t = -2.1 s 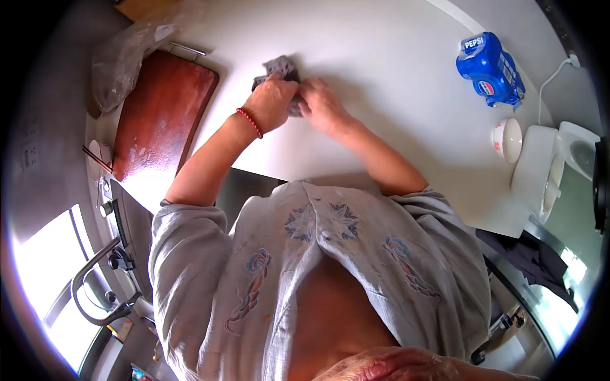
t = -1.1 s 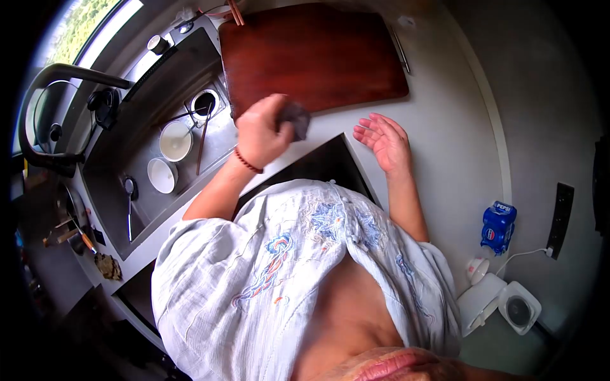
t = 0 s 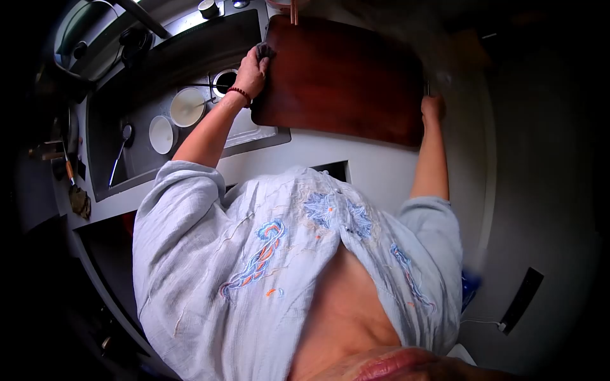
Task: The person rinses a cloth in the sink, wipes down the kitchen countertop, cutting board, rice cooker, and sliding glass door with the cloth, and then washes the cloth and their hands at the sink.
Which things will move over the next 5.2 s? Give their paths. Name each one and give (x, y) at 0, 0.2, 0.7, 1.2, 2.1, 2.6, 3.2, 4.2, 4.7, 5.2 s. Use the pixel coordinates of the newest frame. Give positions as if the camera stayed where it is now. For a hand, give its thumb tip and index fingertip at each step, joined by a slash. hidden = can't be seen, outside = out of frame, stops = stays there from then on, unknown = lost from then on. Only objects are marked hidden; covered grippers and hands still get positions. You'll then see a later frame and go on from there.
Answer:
dark grey cloth: (262, 51) (256, 61) (227, 69) (236, 91) (449, 189) (438, 140) (431, 138) (443, 130) (451, 102) (409, 56)
red-brown wooden cutting board: (339, 82) (334, 88) (324, 107) (348, 117) (543, 186) (527, 167) (529, 159) (523, 121) (518, 106) (511, 89)
clear plastic bag: (434, 62) (434, 62) (434, 62) (434, 62) (434, 62) (434, 62) (430, 93) (447, 94) (455, 78) (444, 93)
left hand: (268, 56)/(264, 47) (251, 67)/(247, 59) (227, 71)/(230, 70) (241, 89)/(253, 90) (455, 170)/(462, 172) (442, 119)/(439, 121) (461, 120)/(458, 127) (463, 109)/(457, 104) (462, 86)/(459, 85) (409, 59)/(416, 45)
right hand: (426, 96)/(428, 96) (420, 108)/(419, 113) (440, 120)/(439, 124) unknown

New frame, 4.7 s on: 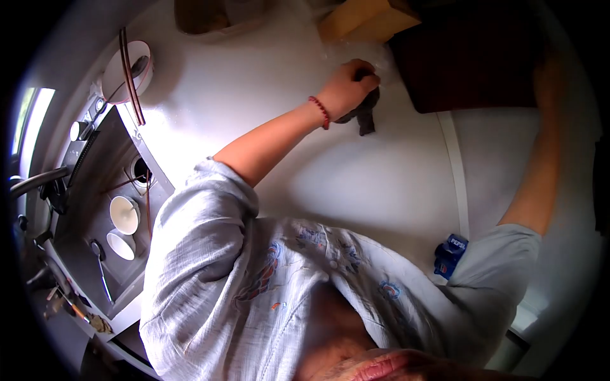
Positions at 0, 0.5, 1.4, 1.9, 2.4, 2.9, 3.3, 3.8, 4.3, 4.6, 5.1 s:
dark grey cloth: (365, 105) (288, 66) (279, 31) outside (250, 33) (247, 120) (195, 63) (184, 105) (167, 37) (163, 67) (231, 151)
clear plastic bag: (367, 55) (364, 79) stops
beige plastic container: (221, 15) (221, 15) (214, 10) outside outside (236, 12) (236, 8) (236, 8) (236, 8) (236, 8) hidden
bowl with chopsticks and spoon: (128, 72) (128, 72) (128, 72) (128, 72) (128, 72) (128, 72) (128, 72) (128, 72) (121, 79) (115, 84) (161, 64)
left hand: (375, 78)/(373, 72) (287, 74)/(291, 46) (202, 26)/(203, 16) (162, 23)/(168, 11) (187, 13)/(199, 6) (236, 22)/(236, 21) (183, 93)/(195, 85) (116, 107)/(124, 103) (117, 97)/(125, 94) (111, 102)/(118, 97) (152, 82)/(160, 78)
right hand: (540, 53)/(541, 39) (294, 77)/(303, 49) (260, 35)/(262, 17) outside (259, 16)/outside (248, 152)/(234, 130) (188, 93)/(183, 68) (192, 128)/(176, 116) (166, 51)/(161, 36) (165, 89)/(151, 83) (247, 161)/(232, 153)

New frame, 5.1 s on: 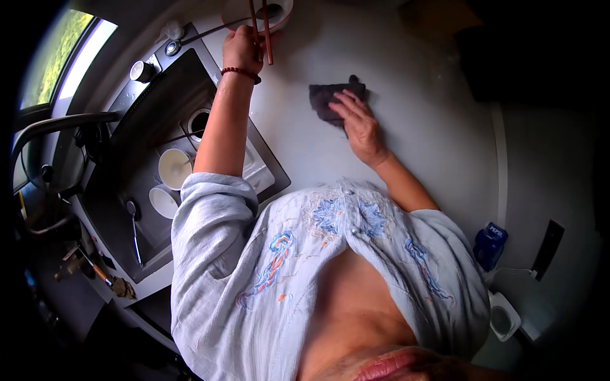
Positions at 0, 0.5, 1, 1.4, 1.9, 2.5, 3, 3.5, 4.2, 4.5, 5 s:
dark grey cloth: (334, 100) (350, 91) (327, 106) (391, 160) (233, 58) (199, 11) (194, 104) (164, 269) (170, 181) (129, 125) (139, 104)
bowl with chopsticks and spoon: (258, 13) (295, 11) (283, 5) stops
crumpled clear plastic scrap: (173, 30) (173, 30) (173, 30) (173, 30) (173, 30) (165, 62) (159, 97) (163, 302) hidden hidden hidden
left hand: (249, 26)/(256, 26) (280, 12)/(279, 11) (295, 102)/(299, 92) (281, 146)/(287, 134) (217, 131)/(214, 118) (169, 42)/(168, 25) (162, 110)/(154, 103) (167, 300)/(163, 303) (165, 190)/(155, 173) (108, 138)/(97, 127) (139, 105)/(133, 95)
right hand: (347, 112)/(335, 101) (358, 107)/(348, 91) (327, 130)/(319, 113) (385, 174)/(381, 165) (228, 90)/(221, 65) (201, 33)/(185, 23) (193, 107)/(180, 99) (157, 264)/(149, 264) (155, 171)/(151, 168) (135, 103)/(129, 98) (138, 108)/(134, 102)

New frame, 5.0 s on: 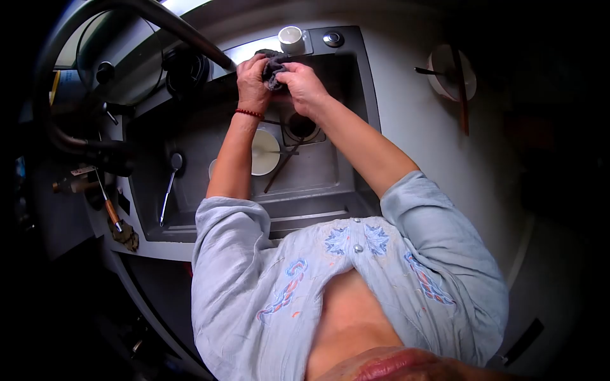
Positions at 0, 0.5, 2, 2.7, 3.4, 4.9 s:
dark grey cloth: (274, 70) (342, 28) (290, 41) (468, 261) (419, 337) (425, 375)
left hand: (270, 70)/(269, 55) (331, 42)/(326, 31) (286, 59)/(281, 43) (443, 218)/(462, 215) (421, 326)/(428, 328) (426, 368)/(428, 372)
right hand: (277, 74)/(271, 64) (344, 48)/(348, 35) (302, 54)/(305, 41) (469, 259)/(479, 257) (410, 337)/(410, 334) outside

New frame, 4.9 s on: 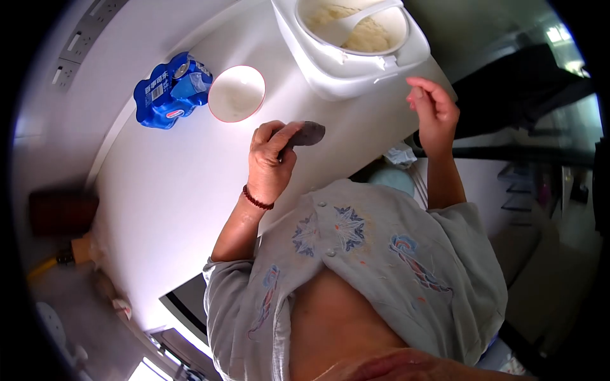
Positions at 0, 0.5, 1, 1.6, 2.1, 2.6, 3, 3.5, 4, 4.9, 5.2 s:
white bowl with pink rim: (236, 93) (236, 93) (236, 93) (236, 93) (236, 93) (236, 93) (236, 93) (236, 93) (235, 97) (218, 113) (219, 113)
white rice paddle: (351, 23) (351, 23) (351, 23) (351, 23) (351, 23) (351, 23) (351, 23) (349, 23) outside (228, 114) (237, 118)
left hand: (285, 148)/(296, 126) (323, 113)/(328, 97) (322, 106)/(328, 95) (317, 109)/(321, 100) (319, 107)/(322, 98) (308, 87)/(313, 78) (306, 71)/(310, 63) (274, 96)/(275, 89) (225, 114)/(216, 112) (210, 130)/(213, 123) (187, 141)/(176, 137)
right hand: (417, 89)/(410, 80) (356, 67)/(345, 57) (353, 61)/(355, 60) (366, 28)/(364, 25) (478, 94)/(466, 103) (533, 191)/(524, 161) (497, 32)/(489, 26) (385, 7)/(376, 5) (414, 4)/outside (248, 123)/(247, 112) (246, 80)/(234, 62)

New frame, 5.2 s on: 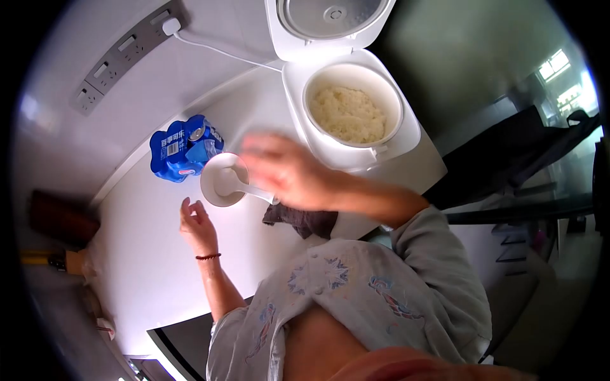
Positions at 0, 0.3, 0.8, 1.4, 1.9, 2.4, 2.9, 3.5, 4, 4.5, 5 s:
dark grey cloth: (303, 219) (303, 219) (303, 219) (303, 219) (303, 219) (303, 219) (283, 208) (288, 230) (303, 77) (377, 64) (335, 71)
white bowl with pink rim: (225, 179) (225, 179) (225, 179) (225, 179) (225, 179) (225, 179) (220, 179) (187, 210) (187, 210) hidden hidden
white rice paddle: (240, 186) (240, 186) (240, 186) (240, 186) (240, 186) (240, 186) (235, 190) (201, 213) (201, 213) hidden hidden

